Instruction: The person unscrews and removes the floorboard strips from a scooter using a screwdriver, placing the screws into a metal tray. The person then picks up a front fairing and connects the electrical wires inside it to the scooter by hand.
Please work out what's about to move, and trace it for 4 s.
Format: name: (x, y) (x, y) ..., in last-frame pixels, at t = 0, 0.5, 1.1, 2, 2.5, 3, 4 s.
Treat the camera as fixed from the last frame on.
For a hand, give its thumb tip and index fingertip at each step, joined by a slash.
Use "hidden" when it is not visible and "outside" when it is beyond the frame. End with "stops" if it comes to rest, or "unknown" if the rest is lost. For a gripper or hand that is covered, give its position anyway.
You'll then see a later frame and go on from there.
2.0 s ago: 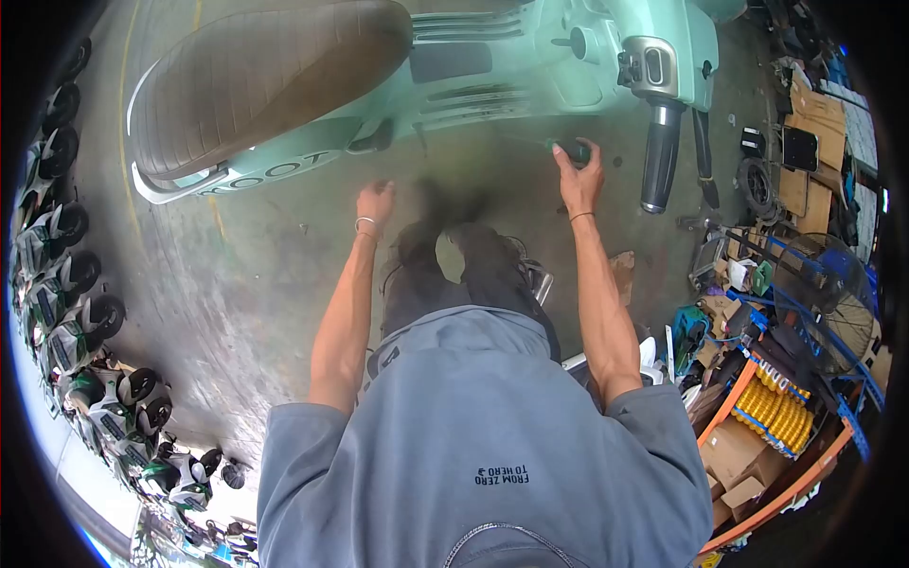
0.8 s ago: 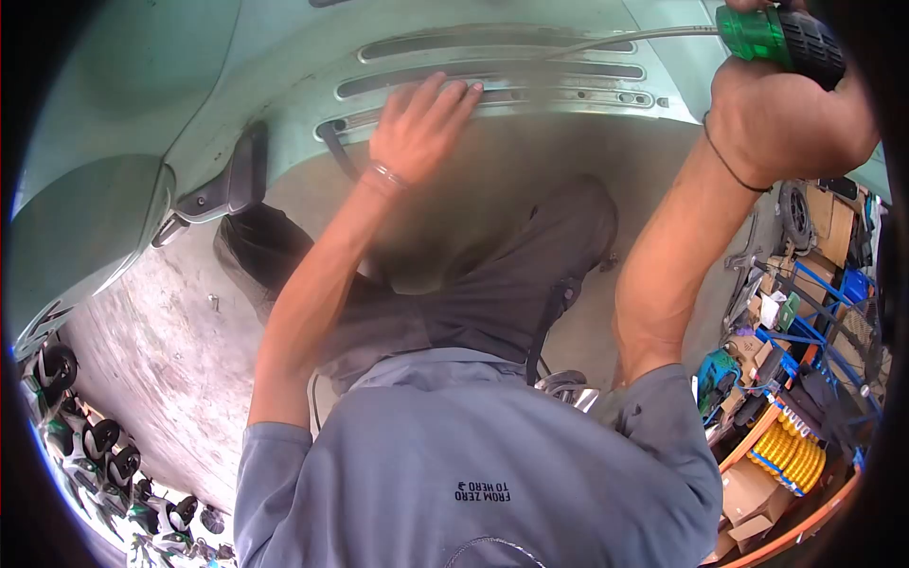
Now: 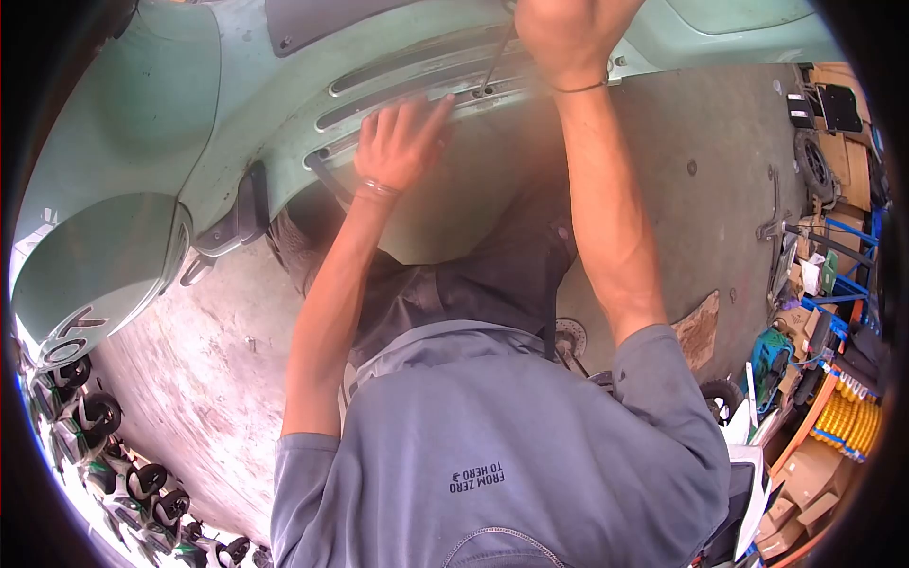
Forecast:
green and black screwdriver: (503, 40) (494, 50) (532, 22) (534, 34) (517, 71) (510, 71) (507, 68)

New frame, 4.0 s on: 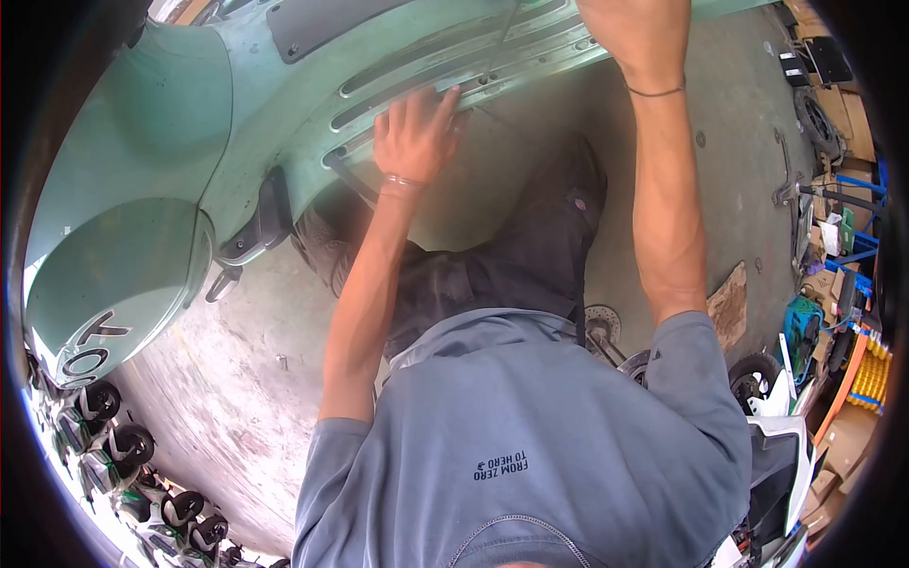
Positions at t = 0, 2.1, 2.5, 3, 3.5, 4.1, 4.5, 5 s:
green and black screwdriver: (507, 28) hidden outside outside outside outside outside outside

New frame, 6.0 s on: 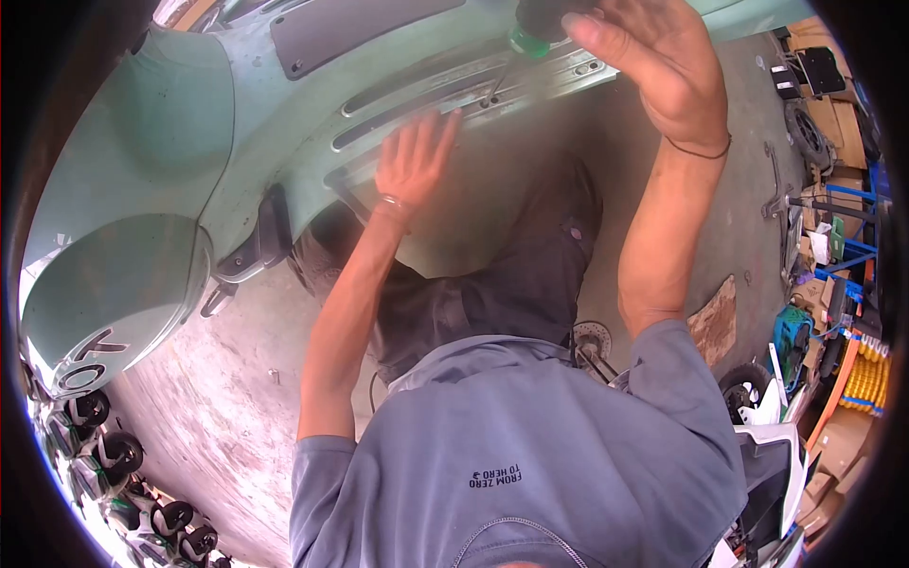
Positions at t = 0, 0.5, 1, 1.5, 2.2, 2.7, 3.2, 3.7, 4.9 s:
green and black screwdriver: (531, 37) (545, 35) (673, 24) (788, 126) (795, 208) hidden hidden hidden hidden
left hand: (435, 139)/(458, 113) (431, 143)/(459, 113) (432, 143)/(459, 113) (440, 142)/(457, 112) (443, 143)/(456, 113) (446, 141)/(453, 112) (454, 136)/(455, 113) (452, 136)/(455, 112) (549, 109)/(565, 47)
right hand: (570, 0)/outside (529, 9)/outside unknown

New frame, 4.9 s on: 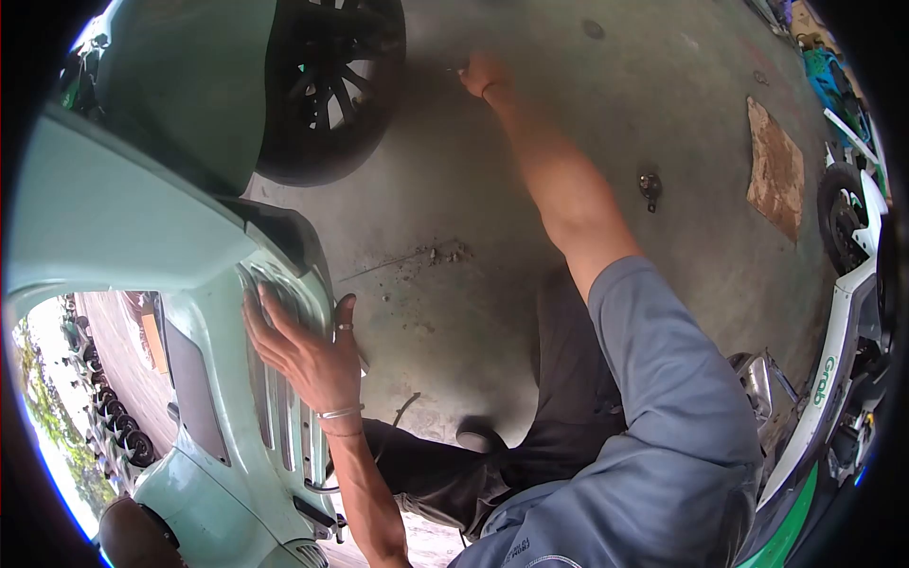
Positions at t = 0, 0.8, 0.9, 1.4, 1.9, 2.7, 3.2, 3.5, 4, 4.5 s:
green and black screwdriver: hidden hidden (583, 188) (417, 400) hidden hidden (355, 540) outside outside outside
left hand: (348, 305)/(257, 288) (357, 306)/(251, 286) (359, 307)/(251, 288) (389, 343)/(319, 291) (368, 344)/(293, 304) (390, 350)/(310, 293) (408, 559)/(379, 517) outside outside outside
right hand: (461, 74)/(465, 73) (436, 131)/(437, 127) (429, 179)/(429, 171) (234, 396)/(231, 381) (247, 376)/(240, 362) (248, 401)/(241, 389) (331, 516)/(320, 496) outside outside outside

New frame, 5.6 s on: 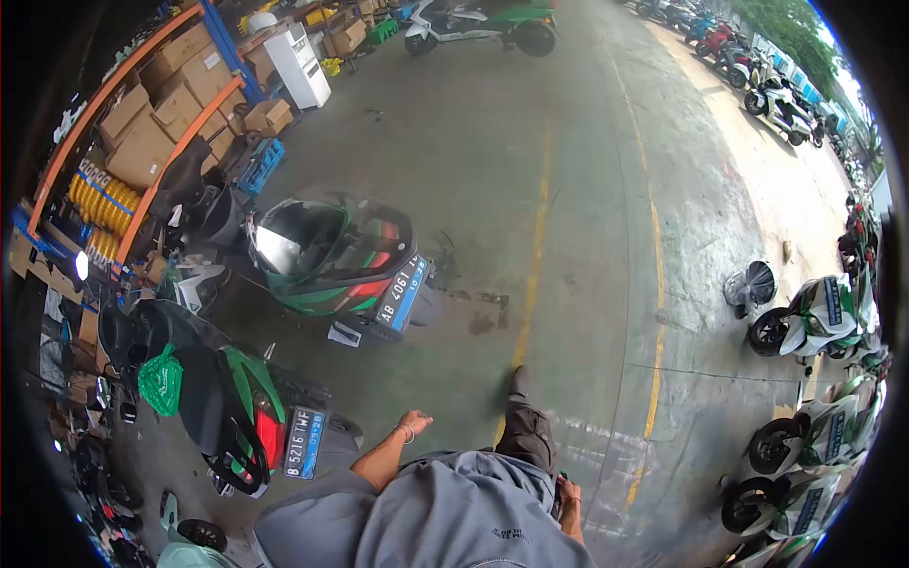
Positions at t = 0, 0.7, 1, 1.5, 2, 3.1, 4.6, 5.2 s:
green and black screwdriver: (560, 497) (585, 225) (546, 161) (498, 96) (451, 64) (419, 28) (329, 62) (367, 74)
left hand: (433, 419)/(425, 418) (457, 227)/(451, 234) (430, 163)/(427, 169) (405, 118)/(407, 124) (382, 91)/(382, 96) (365, 47)/(365, 51) (366, 54)/(369, 59) (396, 63)/(399, 73)
right hand: (558, 475)/(555, 482) (574, 217)/(579, 226) (542, 188)/(547, 194) (489, 95)/(495, 99) (445, 63)/(450, 67) (417, 28)/(418, 29) (331, 59)/(331, 60) (363, 71)/(364, 75)

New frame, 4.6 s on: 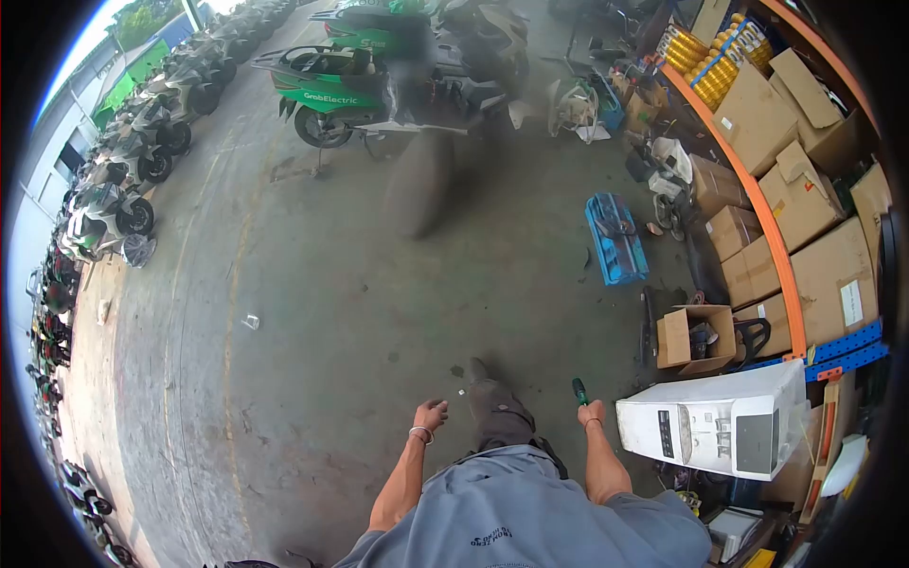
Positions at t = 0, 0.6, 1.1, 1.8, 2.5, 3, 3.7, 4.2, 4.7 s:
green and black screwdriver: (581, 396) (335, 225) (223, 201) (196, 196) (213, 111) (265, 66) (329, 25) (368, 9) outside
left hand: (445, 402)/(443, 402) (286, 254)/(300, 267) (210, 208)/(220, 211) (193, 188)/(195, 199) (217, 108)/(215, 112) (254, 81)/(251, 85) (330, 25)/(327, 28) (370, 9)/(366, 11) outside/(394, 0)
right hand: (581, 409)/(585, 410) (343, 226)/(347, 230) (260, 170)/(266, 174) (248, 117)/(252, 119) (262, 89)/(264, 93) (295, 48)/(298, 52) (359, 13)/(366, 14) (402, 12)/(409, 16) (423, 31)/(419, 37)

